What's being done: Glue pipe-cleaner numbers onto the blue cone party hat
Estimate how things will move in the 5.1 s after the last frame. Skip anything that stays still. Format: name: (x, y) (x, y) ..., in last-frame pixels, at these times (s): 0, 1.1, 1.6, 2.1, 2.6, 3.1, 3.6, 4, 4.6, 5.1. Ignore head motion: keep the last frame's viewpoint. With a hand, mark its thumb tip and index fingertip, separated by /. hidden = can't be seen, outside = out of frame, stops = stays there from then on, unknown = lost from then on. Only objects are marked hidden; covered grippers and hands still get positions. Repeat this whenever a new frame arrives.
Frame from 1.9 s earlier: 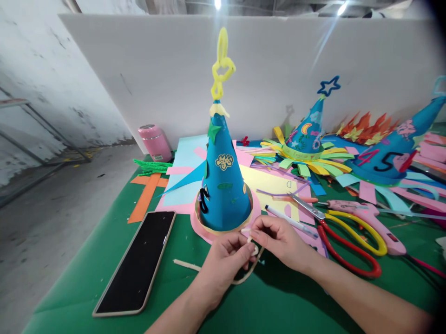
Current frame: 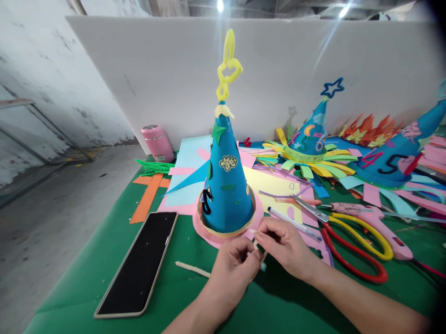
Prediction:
short cream pipe-cleaner number 3: (256, 243) (255, 229) (256, 230) (248, 225) (248, 240) (248, 241) (248, 242) (249, 242) (249, 235) (254, 231)
left hand: (267, 252)/(259, 268) (258, 241)/(257, 257) (257, 243)/(256, 255) (253, 235)/(258, 247) (251, 236)/(248, 244) (254, 236)/(248, 248) (254, 236)/(248, 251) (255, 239)/(249, 253) (249, 236)/(249, 244) (256, 240)/(251, 256)
right hand: (256, 235)/(264, 250) (253, 232)/(255, 243) (254, 234)/(258, 249) (254, 232)/(254, 238) (252, 249)/(261, 256) (252, 252)/(261, 257) (252, 252)/(260, 256) (254, 253)/(260, 255) (252, 242)/(255, 246) (253, 236)/(254, 242)

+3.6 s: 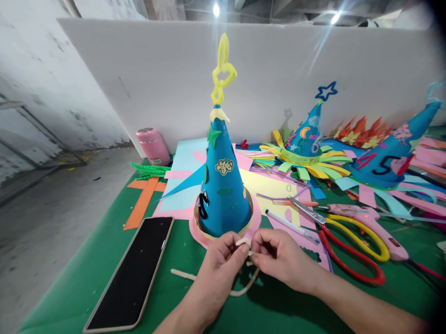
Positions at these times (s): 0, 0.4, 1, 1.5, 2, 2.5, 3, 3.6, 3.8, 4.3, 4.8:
short cream pipe-cleaner number 3: (246, 248) (247, 247) (247, 240) (251, 236) (253, 236) (249, 234) (252, 244) stops
left hand: (252, 241)/(246, 257) (253, 244)/(247, 259) (246, 241)/(247, 249) (254, 245)/(249, 262) (251, 246)/(249, 261) (249, 245)/(246, 258) (249, 244)/(255, 254) (254, 254)/(255, 268) (254, 249)/(254, 263) (245, 237)/(256, 250) (257, 248)/(256, 262)
right hand: (250, 258)/(258, 262) (252, 259)/(258, 261) (249, 247)/(253, 251) (250, 241)/(252, 247) (252, 241)/(256, 252) (252, 234)/(250, 245) (252, 229)/(256, 241) (254, 244)/(258, 253) (253, 239)/(254, 250) (254, 231)/(256, 242) (254, 231)/(257, 243)

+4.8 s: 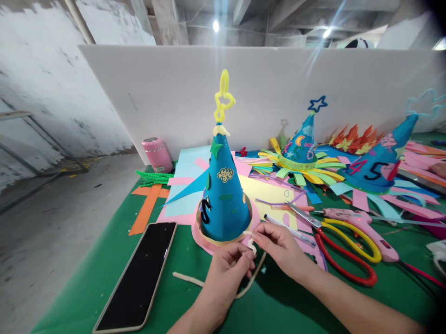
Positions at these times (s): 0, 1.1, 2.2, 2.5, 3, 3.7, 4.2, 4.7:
short cream pipe-cleaner number 3: (252, 245) (250, 256) (249, 252) (252, 251) (251, 255) (252, 242) (252, 244) (251, 253)
left hand: (256, 250)/(255, 262) (255, 253)/(256, 268) (254, 251)/(254, 265) (249, 244)/(258, 258) (255, 252)/(257, 263) (255, 248)/(262, 260) (257, 248)/(262, 260) (258, 262)/(254, 273)
right hand: (253, 234)/(256, 245) (253, 246)/(257, 258) (254, 240)/(253, 254) (254, 237)/(257, 246) (252, 243)/(256, 254) (256, 231)/(257, 240) (255, 234)/(252, 241) (255, 252)/(256, 256)

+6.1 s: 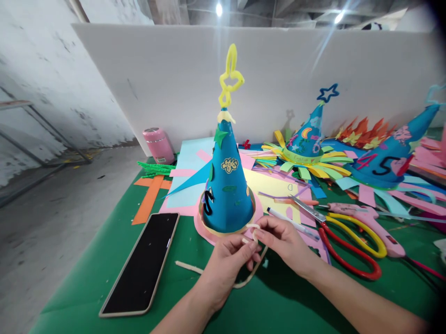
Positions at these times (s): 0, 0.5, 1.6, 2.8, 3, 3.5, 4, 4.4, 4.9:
short cream pipe-cleaner number 3: (252, 234) (254, 237) (252, 236) (251, 235) (249, 235) (251, 241) (246, 236) (247, 239) (247, 243)
left hand: (258, 241)/(262, 254) (264, 247)/(263, 263) (255, 239)/(258, 248) (253, 236)/(255, 243) (250, 236)/(253, 245) (250, 233)/(256, 247) (248, 233)/(249, 240) (249, 235)/(247, 247) (250, 237)/(248, 249)
right hand: (256, 231)/(256, 238) (255, 238)/(259, 250) (257, 232)/(254, 240) (253, 233)/(255, 240) (252, 235)/(257, 243) (254, 238)/(258, 246) (251, 241)/(247, 240) (254, 240)/(259, 252) (254, 246)/(263, 256)

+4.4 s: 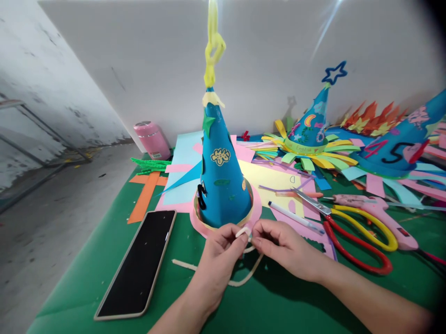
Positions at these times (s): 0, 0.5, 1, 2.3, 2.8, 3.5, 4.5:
left hand: (248, 233)/(246, 246) (250, 235)/(247, 248) (249, 242)/(254, 233) (249, 250)/(255, 253) (250, 250)/(256, 252) (250, 233)/(254, 238) (254, 239)/(254, 248)
right hand: (254, 239)/(260, 251) (253, 246)/(263, 256) (254, 237)/(260, 248) (258, 249)/(269, 256) (258, 249)/(268, 256) (256, 232)/(261, 244) (255, 238)/(260, 245)

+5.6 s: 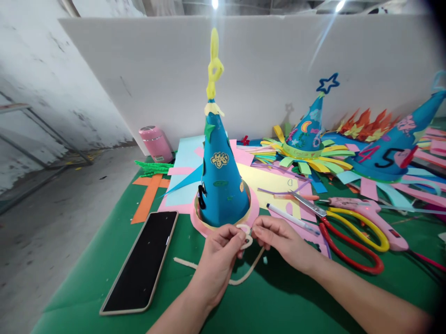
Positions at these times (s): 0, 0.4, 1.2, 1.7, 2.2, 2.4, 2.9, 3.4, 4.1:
left hand: (247, 232)/(246, 242) (249, 235)/(248, 245) (258, 245)/(255, 255) (246, 244)/(252, 239) (242, 241)/(250, 250) (245, 240)/(249, 251) (247, 242)/(243, 249) (245, 234)/(244, 243) (241, 233)/(239, 241)
right hand: (253, 229)/(256, 243) (251, 236)/(257, 249) (255, 226)/(259, 235) (254, 231)/(257, 240) (249, 244)/(251, 250) (249, 248)/(247, 250) (266, 222)/(260, 228) (350, 201)/(347, 194) unknown

